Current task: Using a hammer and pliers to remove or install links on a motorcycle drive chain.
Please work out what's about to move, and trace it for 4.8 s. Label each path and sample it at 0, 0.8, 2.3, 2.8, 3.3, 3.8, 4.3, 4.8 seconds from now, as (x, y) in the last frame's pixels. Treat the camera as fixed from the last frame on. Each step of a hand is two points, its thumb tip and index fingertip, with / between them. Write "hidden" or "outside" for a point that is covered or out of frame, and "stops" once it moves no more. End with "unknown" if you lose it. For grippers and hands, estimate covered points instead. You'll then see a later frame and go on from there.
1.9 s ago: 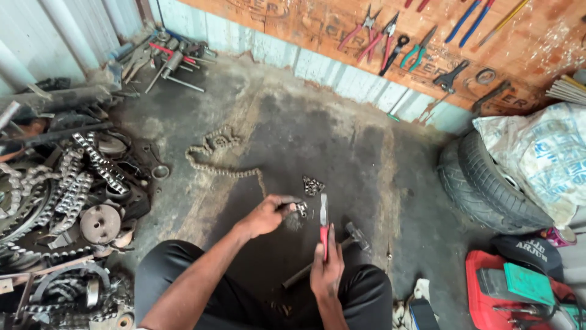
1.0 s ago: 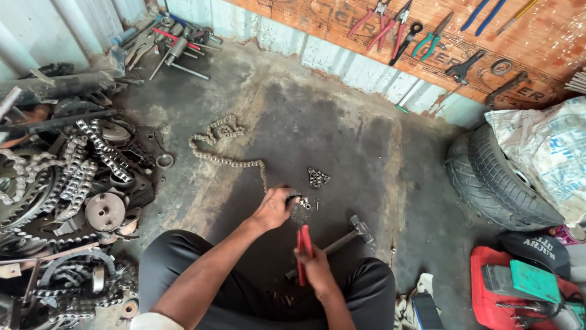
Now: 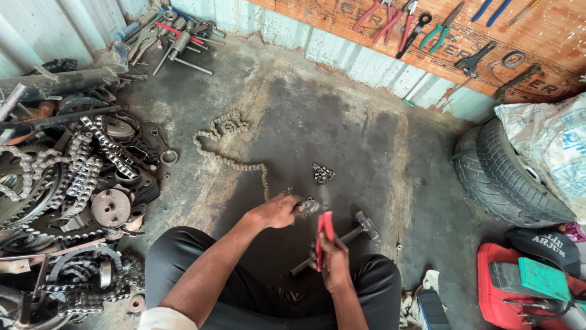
red-handled combination pliers: (325, 227) (314, 222) (311, 217) (330, 219) (335, 220) (338, 232) (303, 229) (300, 230)
dusty motorcycle drive chain: (224, 160) (227, 157) (231, 159) (234, 157) (231, 156) (235, 160) (223, 150) (226, 147)
left hand: (301, 207)/(301, 202) (299, 189)/(299, 184) (305, 181)/(302, 186) (306, 187)/(306, 187) (303, 186)/(302, 191) (307, 192)/(307, 196) (296, 187)/(298, 185) (292, 186)/(294, 181)
right hand: (321, 234)/(317, 234) (305, 238)/(305, 223) (302, 231)/(310, 218) (317, 228)/(323, 217) (322, 228)/(319, 223) (333, 232)/(327, 234) (304, 240)/(296, 244) (304, 244)/(294, 246)

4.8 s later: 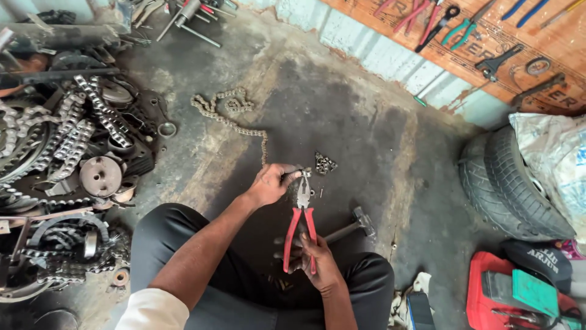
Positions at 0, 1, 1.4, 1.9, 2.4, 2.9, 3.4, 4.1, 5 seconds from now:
left hand: (298, 175)/(301, 169) (303, 186)/(303, 175) (299, 185)/(296, 177) (299, 190)/(296, 184) (298, 193)/(297, 183) (290, 201)/(299, 185) (288, 198)/(294, 188) (314, 222)/(292, 194) (311, 217)/(281, 186)
right hand: (305, 234)/(294, 235) (298, 233)/(294, 234) (297, 235)/(292, 227) (300, 233)/(301, 220) (304, 231)/(299, 228) (299, 233)/(299, 225) (294, 245)/(298, 227) (298, 251)/(304, 223) (306, 250)/(299, 221)

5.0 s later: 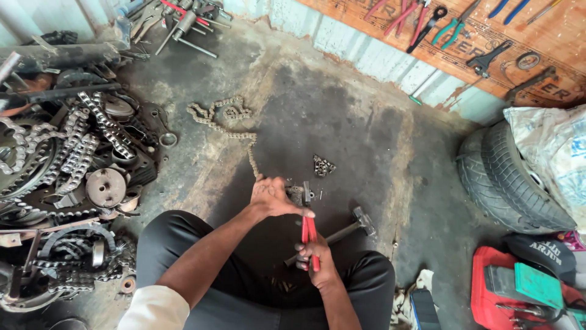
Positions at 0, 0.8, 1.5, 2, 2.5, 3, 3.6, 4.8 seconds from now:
red-handled combination pliers: (309, 225) (311, 223) (329, 224) (330, 220) (333, 224) (336, 224) (325, 214) (323, 211)
left hand: (309, 218)/(279, 190) (295, 195)/(295, 186) (297, 193)/(293, 186) (299, 195)/(295, 186) (299, 195)/(294, 188) (306, 193)/(303, 189) (307, 189)/(299, 186) (305, 195)/(303, 188)
right hand: (305, 252)/(298, 223) (304, 241)/(304, 218) (314, 232)/(327, 213) (314, 223)/(329, 208) (312, 227)/(327, 217) (312, 229)/(350, 217) (309, 228)/(338, 208) (307, 227)/(316, 214)

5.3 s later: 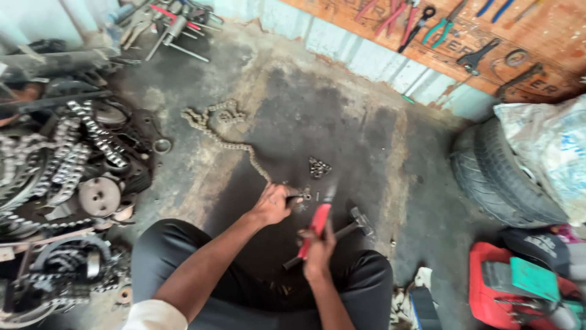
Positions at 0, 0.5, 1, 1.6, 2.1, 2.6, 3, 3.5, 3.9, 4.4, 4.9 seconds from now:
red-handled combination pliers: (320, 219) (314, 223) (329, 217) (325, 217) (325, 218) (336, 225) (322, 225) (293, 227) (299, 225) (303, 229) (306, 222)
left hand: (298, 201)/(298, 193) (298, 199)/(304, 190) (298, 210)/(302, 203) (304, 210)/(306, 202) (302, 197)/(304, 190) (304, 197)/(302, 190) (302, 193)/(298, 187) (295, 188)/(293, 181) (296, 191)/(296, 184) stops
right hand: (306, 231)/(316, 213) (298, 230)/(311, 214) (307, 222)/(325, 210) (305, 221)/(317, 215) (309, 224)/(339, 207) (320, 225)/(351, 214) (309, 234)/(314, 221) (295, 237)/(282, 229) (298, 231)/(292, 223) (295, 235)/(294, 235) (302, 231)/(295, 228)

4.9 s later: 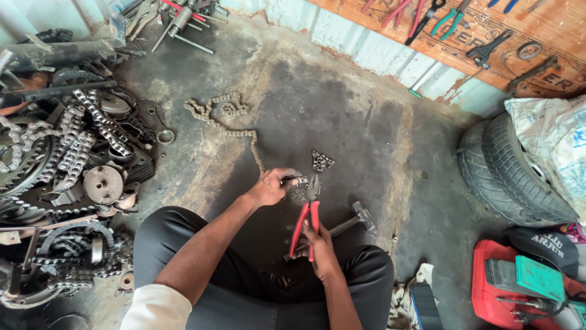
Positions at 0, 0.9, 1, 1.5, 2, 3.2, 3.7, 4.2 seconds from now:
red-handled combination pliers: (309, 214) (305, 206) (319, 206) (308, 212) (304, 222) (304, 223) (306, 219) (300, 218)
left hand: (296, 184)/(298, 176) (295, 186)/(296, 180) (296, 188)/(296, 179) (290, 187)/(294, 178) (285, 191)/(294, 184) (290, 193)/(294, 189) (306, 203)/(289, 178) (286, 198)/(291, 179)
right hand: (306, 223)/(299, 220) (293, 219)/(310, 202) (305, 215)/(314, 206) (294, 222)/(296, 220) (298, 230)/(300, 221) (290, 242)/(298, 218) (298, 248)/(301, 215) (288, 243)/(298, 213)

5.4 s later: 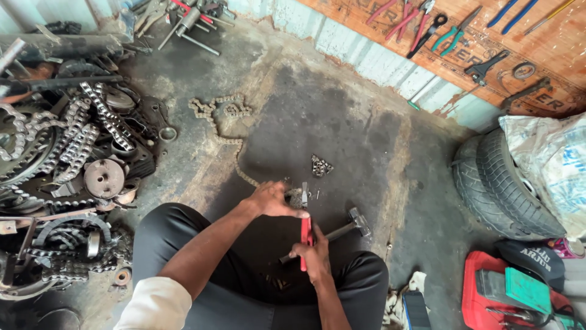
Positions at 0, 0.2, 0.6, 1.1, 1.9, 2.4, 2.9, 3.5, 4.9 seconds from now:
red-handled combination pliers: (305, 224) (309, 223) (307, 228) (305, 230) (293, 220) (312, 213) (317, 222) (314, 217) (309, 215)
dusty motorcycle drive chain: (225, 140) (226, 140) (243, 135) (240, 143) (218, 151) (251, 137) (244, 149) (246, 142) (237, 134)
left hand: (304, 219)/(286, 188) (307, 218)/(284, 188) (304, 221)/(289, 197) (297, 218)/(279, 195) (396, 268)/(406, 233) outside/(581, 303) (351, 177)/(360, 165) outside (299, 188)/(297, 180)
right hand: (296, 247)/(301, 220) (306, 250)/(299, 227) (298, 251)/(303, 226) (299, 249)/(300, 228) (294, 243)/(294, 233) (304, 229)/(310, 204) (306, 239)/(311, 214) (305, 237)/(313, 209) (297, 241)/(311, 206)

